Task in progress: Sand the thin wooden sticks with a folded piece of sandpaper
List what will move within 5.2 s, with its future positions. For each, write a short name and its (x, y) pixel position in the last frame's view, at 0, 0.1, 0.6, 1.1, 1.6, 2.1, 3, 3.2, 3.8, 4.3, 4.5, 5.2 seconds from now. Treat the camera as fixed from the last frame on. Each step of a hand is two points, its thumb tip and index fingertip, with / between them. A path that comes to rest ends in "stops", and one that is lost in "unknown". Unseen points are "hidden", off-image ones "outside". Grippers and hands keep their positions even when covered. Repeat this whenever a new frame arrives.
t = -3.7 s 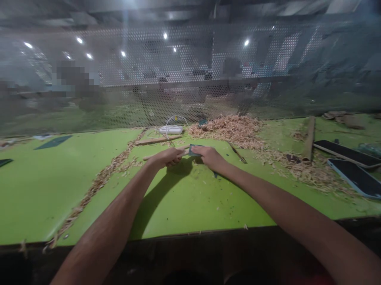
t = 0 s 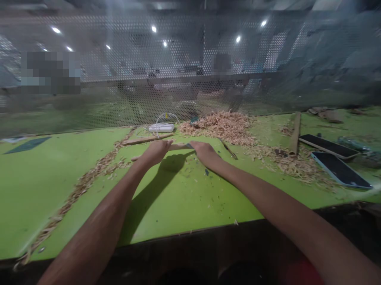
folded piece of sandpaper: hidden (185, 149) (183, 150) (193, 147) (196, 147) (184, 152) (191, 148) (189, 147) (188, 147) (185, 148) (184, 148) (194, 144)
left hand: (172, 142)/(168, 153) (179, 149)/(172, 157) (171, 153)/(170, 154) (170, 152)/(168, 155) (168, 151)/(166, 154) (168, 152)/(166, 155) (169, 151)/(168, 153) (170, 152)/(167, 152) (171, 153)/(168, 156) (171, 154)/(168, 156) (171, 154)/(168, 157) (177, 152)/(168, 159)

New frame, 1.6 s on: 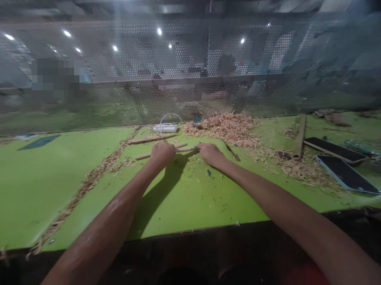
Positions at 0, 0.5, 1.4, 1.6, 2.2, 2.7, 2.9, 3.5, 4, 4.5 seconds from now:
folded piece of sandpaper: (198, 147) (186, 152) (193, 148) (191, 147) (190, 147) (187, 148) (186, 148) (196, 144) (192, 144) (199, 146)
left hand: (171, 151)/(168, 154) (171, 152)/(168, 155) (172, 151)/(170, 153) (172, 152)/(170, 151) (173, 153)/(170, 156) (173, 154)/(171, 155) (173, 154)/(171, 156) (179, 152)/(170, 159) (179, 152)/(176, 154) (177, 154)/(177, 152)
right hand: (198, 149)/(193, 152) (193, 152)/(186, 152) (194, 150)/(189, 153) (195, 149)/(188, 151) (192, 151)/(184, 151) unknown

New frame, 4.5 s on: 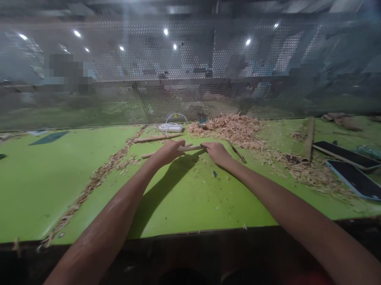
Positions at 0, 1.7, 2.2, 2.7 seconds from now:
left hand: (183, 154)/(183, 152) (187, 154)/(184, 155) (189, 154)/(185, 157) (189, 155)/(183, 160)
right hand: (206, 147)/(199, 149) (207, 148)/(202, 149) (206, 148)/(203, 148) (198, 150)/(195, 150)

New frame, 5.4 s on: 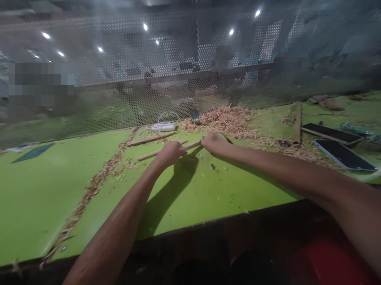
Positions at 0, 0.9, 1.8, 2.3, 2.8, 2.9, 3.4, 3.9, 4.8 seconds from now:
pale wooden stick: (190, 146) (190, 148) (190, 150) (194, 147) (192, 145) (189, 142) (182, 143) (189, 144) (193, 122)
thin wooden stick: (163, 151) (163, 151) (163, 151) (163, 151) (163, 151) (163, 151) (163, 151) (163, 151) (172, 138)
folded piece of sandpaper: hidden hidden (200, 145) (205, 128) (211, 132) (213, 132) (207, 143) stops
left hand: (185, 151)/(181, 156) (185, 153)/(183, 158) (183, 153)/(181, 159) (183, 151)/(181, 154) (181, 146)/(182, 148) (178, 145)/(178, 150) (175, 146)/(171, 150) (189, 145)/(183, 151) (173, 138)/(172, 143)

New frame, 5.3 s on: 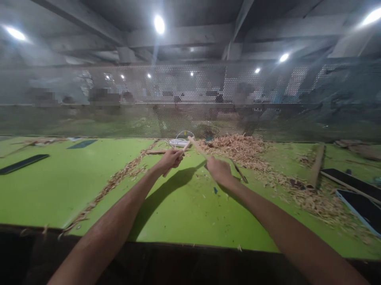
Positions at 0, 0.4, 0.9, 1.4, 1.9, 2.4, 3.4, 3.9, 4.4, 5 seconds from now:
pale wooden stick: (202, 151) (205, 140) (203, 149) (193, 156) (197, 162) (197, 166) (200, 166) (198, 166) (197, 166) (186, 169)
left hand: (185, 150)/(180, 157) (187, 150)/(182, 157) (183, 161)/(182, 156) (185, 161)/(182, 146) (186, 159)/(192, 155) (186, 168)/(186, 170) (187, 169)/(188, 170) (185, 166)/(185, 167) (185, 164)/(187, 157) (191, 170)/(191, 170)
right hand: (209, 158)/(208, 161) (210, 157)/(209, 158) (207, 162)/(205, 160) (209, 169)/(207, 161) (205, 170)/(205, 172) (209, 165)/(207, 165) (209, 166)/(208, 158) (211, 166)/(205, 158) unknown

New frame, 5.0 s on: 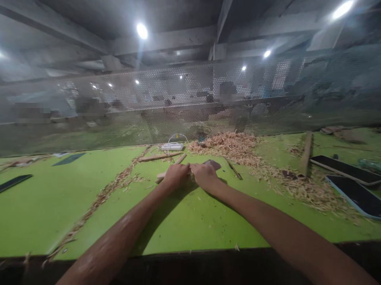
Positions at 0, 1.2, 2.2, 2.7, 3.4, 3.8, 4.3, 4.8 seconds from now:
pale wooden stick: (182, 171) (191, 167) (190, 158) (192, 162) (198, 160) (195, 157) (187, 160) (182, 164)
left hand: (186, 172)/(187, 172) (184, 172)/(183, 174) (180, 169)/(184, 167) (188, 173)/(194, 162) (189, 165)/(188, 163) (182, 160)/(181, 159) (175, 156)/(170, 164) (168, 156)/(167, 159)
right hand: (196, 171)/(191, 169) (201, 165)/(194, 162) (208, 160)/(201, 157) (209, 164)/(203, 150) (215, 159)/(213, 145) (206, 158)/(206, 157) (197, 162)/(198, 161) (195, 167)/(194, 166)

